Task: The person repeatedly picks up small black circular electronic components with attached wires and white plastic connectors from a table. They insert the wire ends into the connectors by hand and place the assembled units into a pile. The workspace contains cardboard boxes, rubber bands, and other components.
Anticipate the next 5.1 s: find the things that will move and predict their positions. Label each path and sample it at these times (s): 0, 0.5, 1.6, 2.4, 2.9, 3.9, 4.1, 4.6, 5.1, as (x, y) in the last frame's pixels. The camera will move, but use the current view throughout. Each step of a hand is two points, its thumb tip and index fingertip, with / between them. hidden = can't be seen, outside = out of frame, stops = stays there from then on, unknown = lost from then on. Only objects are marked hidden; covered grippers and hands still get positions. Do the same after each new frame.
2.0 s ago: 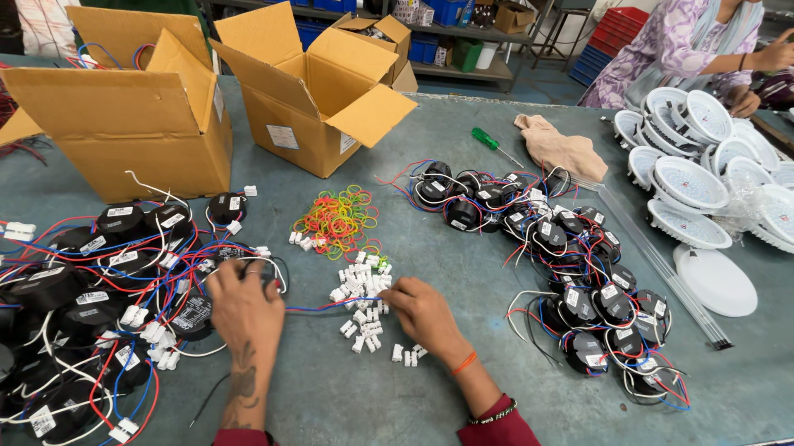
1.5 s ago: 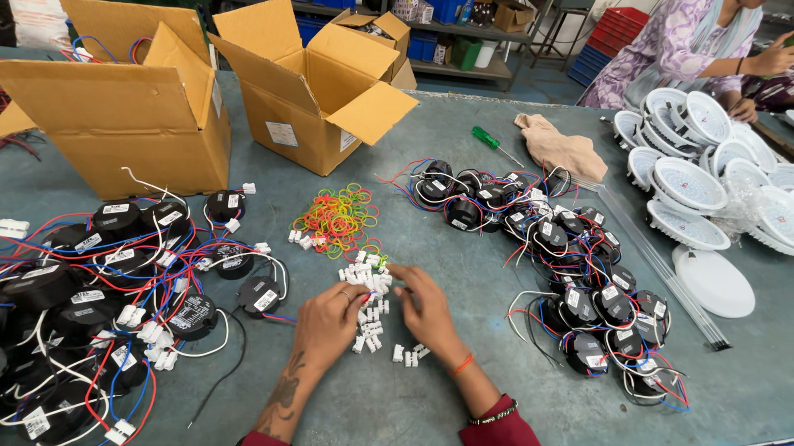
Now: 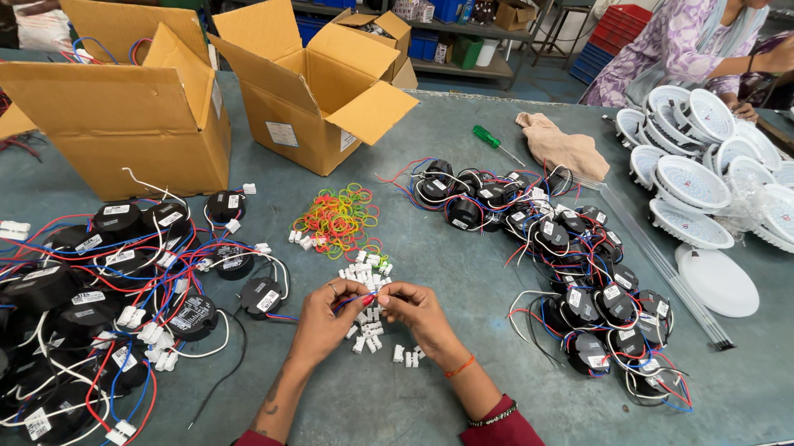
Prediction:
black round wired component: (261, 296) (260, 297) (261, 296) (260, 297) (261, 299) (261, 296) (260, 296) (259, 300) (195, 259)
white plastic connector: (383, 292) (393, 278) (386, 291) (385, 286) (384, 291) (386, 293) (385, 294) (386, 289) (195, 162)
left hand: (364, 300)/(364, 296) (363, 299)/(362, 293) (363, 300)/(365, 297) (368, 296)/(371, 287) (358, 299)/(367, 285) (359, 300)/(366, 289) (363, 304)/(370, 292) (300, 322)/(292, 277) (218, 265)/(181, 237)
right hand: (384, 298)/(379, 296) (398, 286)/(389, 277) (385, 298)/(381, 272) (387, 293)/(383, 280) (390, 293)/(381, 287) (386, 297)/(380, 292) (385, 298)/(379, 293) (397, 287)/(391, 276) (399, 284)/(395, 275)

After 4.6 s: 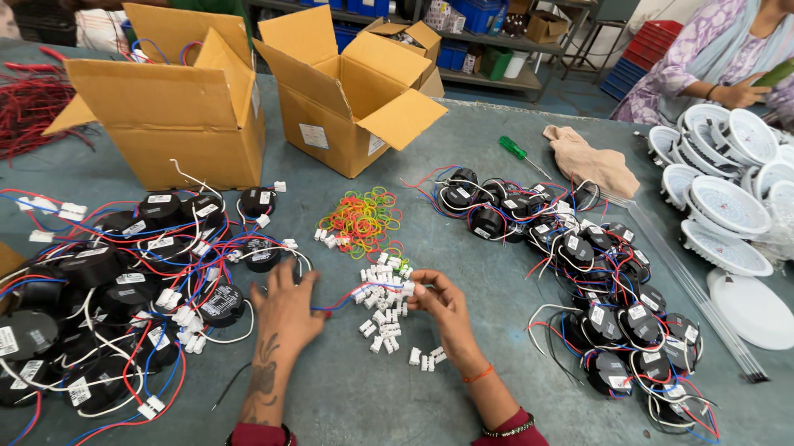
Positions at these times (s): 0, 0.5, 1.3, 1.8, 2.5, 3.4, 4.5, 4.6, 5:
black round wired component: (285, 290) (230, 246) (139, 305) stops
black round wired component: hidden hidden hidden hidden hidden (509, 290) (429, 297) (413, 303) (397, 305)
white plastic connector: (407, 289) (236, 156) hidden hidden hidden hidden hidden hidden hidden
small bunch of white connectors: (328, 238) (328, 238) (340, 235) (354, 242) (380, 284) hidden hidden hidden hidden
left hand: (321, 315)/(316, 271) (250, 254)/(219, 225) (332, 247)/(337, 229) (345, 249)/(349, 233) (383, 294)/(383, 284) (375, 296)/(379, 278) (409, 322)/(410, 296) (413, 322)/(407, 296) (399, 319)/(394, 303)
right hand: (418, 288)/(412, 277) (420, 285)/(416, 276) (416, 297)/(415, 289) (418, 298)/(418, 288) (440, 284)/(442, 269) (486, 289)/(496, 268) (407, 301)/(428, 266) (399, 309)/(415, 272) (419, 312)/(413, 287)

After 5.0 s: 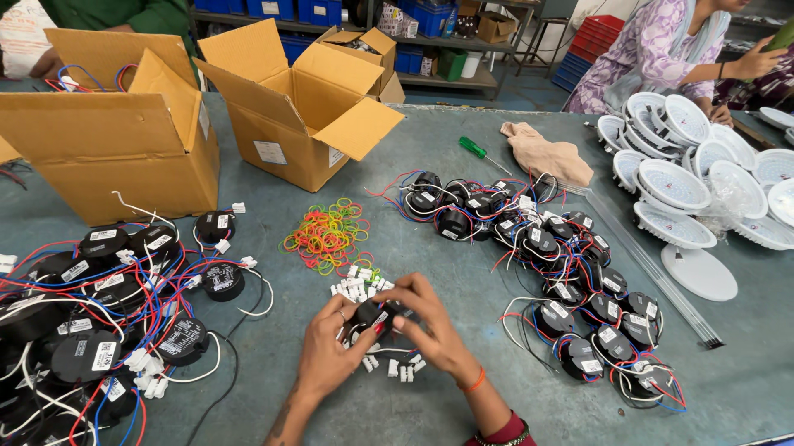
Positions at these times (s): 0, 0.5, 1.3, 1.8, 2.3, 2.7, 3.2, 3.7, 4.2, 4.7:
black round wired component: (370, 318) (310, 287) (278, 326) (286, 324) (273, 325) stops
white plastic connector: hidden hidden hidden hidden (390, 289) (393, 295) (382, 302) stops
left hand: (373, 331)/(367, 316) (317, 304)/(302, 276) (331, 305)/(342, 286) (365, 320)/(361, 280) (360, 323)/(368, 307) (355, 315)/(357, 309) (353, 315)/(354, 306) (354, 317)/(357, 313) (356, 316)/(357, 309) (349, 309)/(352, 302)
right hand: (391, 323)/(383, 298) (399, 299)/(392, 308) (357, 331)/(351, 305) (371, 316)/(368, 299) (395, 295)/(394, 285) (393, 301)/(386, 287) (383, 309)/(377, 294) (385, 309)/(376, 297) (381, 310)/(376, 285) (379, 310)/(373, 298)

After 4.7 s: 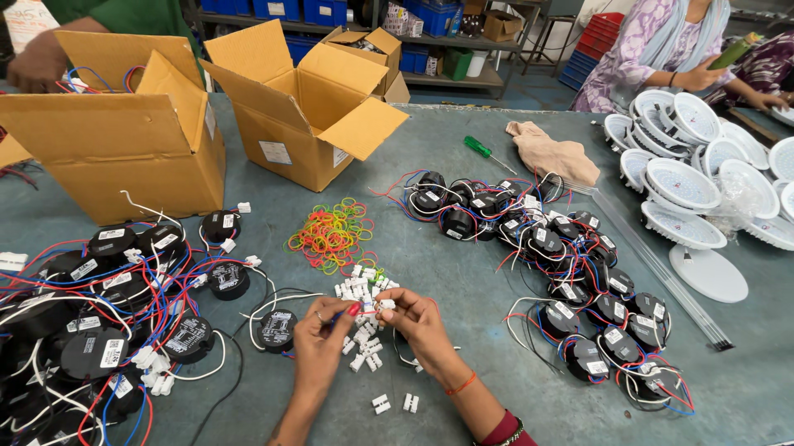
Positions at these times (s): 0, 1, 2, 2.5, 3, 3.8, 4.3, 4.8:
black round wired component: (278, 330) (276, 330) (279, 328) (260, 327) (235, 314) stops
black round wired component: hidden hidden (412, 323) (412, 321) (421, 299) (364, 303) (283, 307) (283, 316)
white plastic connector: (386, 305) (382, 309) (327, 286) (304, 319) (297, 311) (285, 295) stops
left hand: (354, 312)/(356, 304) (356, 315)/(356, 306) (313, 303)/(298, 290) (278, 334)/(279, 308) (283, 314)/(256, 276) (356, 318)/(354, 288) (281, 295)/(275, 287) (339, 319)/(349, 296)
right hand: (383, 312)/(377, 300) (385, 312)/(378, 304) (403, 304)/(407, 287) (395, 340)/(402, 299) (407, 308)/(417, 271) (390, 309)/(396, 299) (390, 307)/(380, 312) (385, 318)/(375, 310)

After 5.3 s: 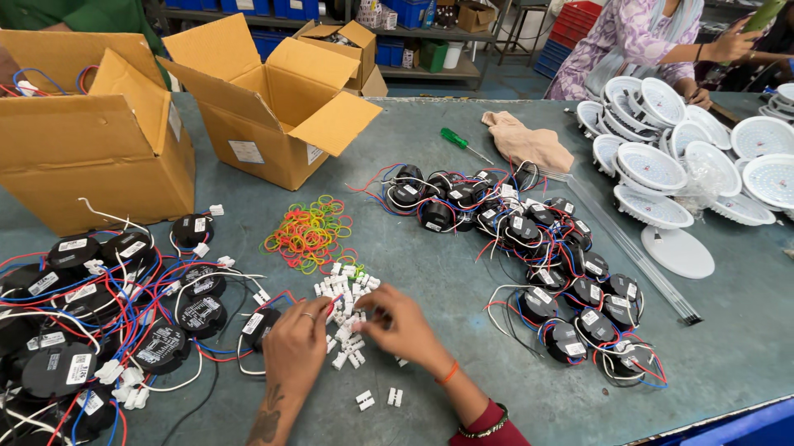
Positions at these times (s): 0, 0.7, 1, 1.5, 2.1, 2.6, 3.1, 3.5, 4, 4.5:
white plastic connector: (357, 318) (366, 308) (367, 310) (366, 305) (364, 310) (366, 307) (369, 303) (366, 307) stops
left hand: (325, 310)/(326, 300) (343, 317)/(343, 312) (343, 318)/(342, 313) (343, 318)/(345, 312) (345, 318)/(347, 313) (347, 319)/(350, 313) (345, 316)/(350, 301) (334, 312)/(334, 279) (337, 315)/(340, 303) (347, 318)/(349, 311)
right hand: (356, 331)/(361, 309) (363, 311)/(363, 302) (365, 311)/(360, 308) (372, 307)/(358, 296) (364, 318)/(356, 301) (366, 316)/(357, 293) (369, 309)/(364, 297) (370, 309)/(361, 302) stops

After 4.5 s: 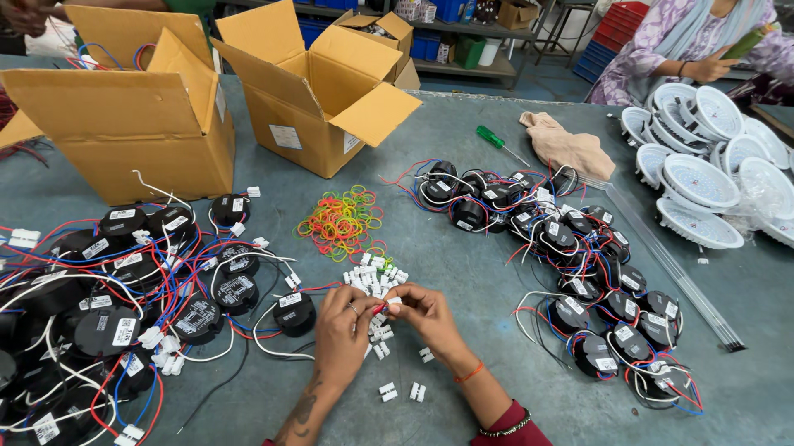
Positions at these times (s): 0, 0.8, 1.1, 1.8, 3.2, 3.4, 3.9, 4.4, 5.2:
black round wired component: hidden hidden hidden (617, 271) (355, 327) (315, 320) (273, 312) (280, 329) (280, 326)
white plastic connector: (393, 304) (305, 325) hidden hidden hidden hidden hidden hidden hidden
left hand: (375, 308)/(377, 301) (298, 333)/(307, 309) (295, 329)/(300, 287) (170, 315)/(180, 271) (381, 345)/(377, 304) (331, 336)/(331, 301) (283, 332)/(290, 307) (378, 332)/(388, 300) (362, 320)/(367, 307)
right hand: (392, 306)/(386, 299) (444, 275)/(438, 267) (455, 274)/(454, 267) (584, 277)/(617, 263) (430, 296)/(423, 290) (412, 296)/(399, 293) (389, 308)/(378, 313) (387, 317)/(384, 312) (391, 342)/(394, 329)

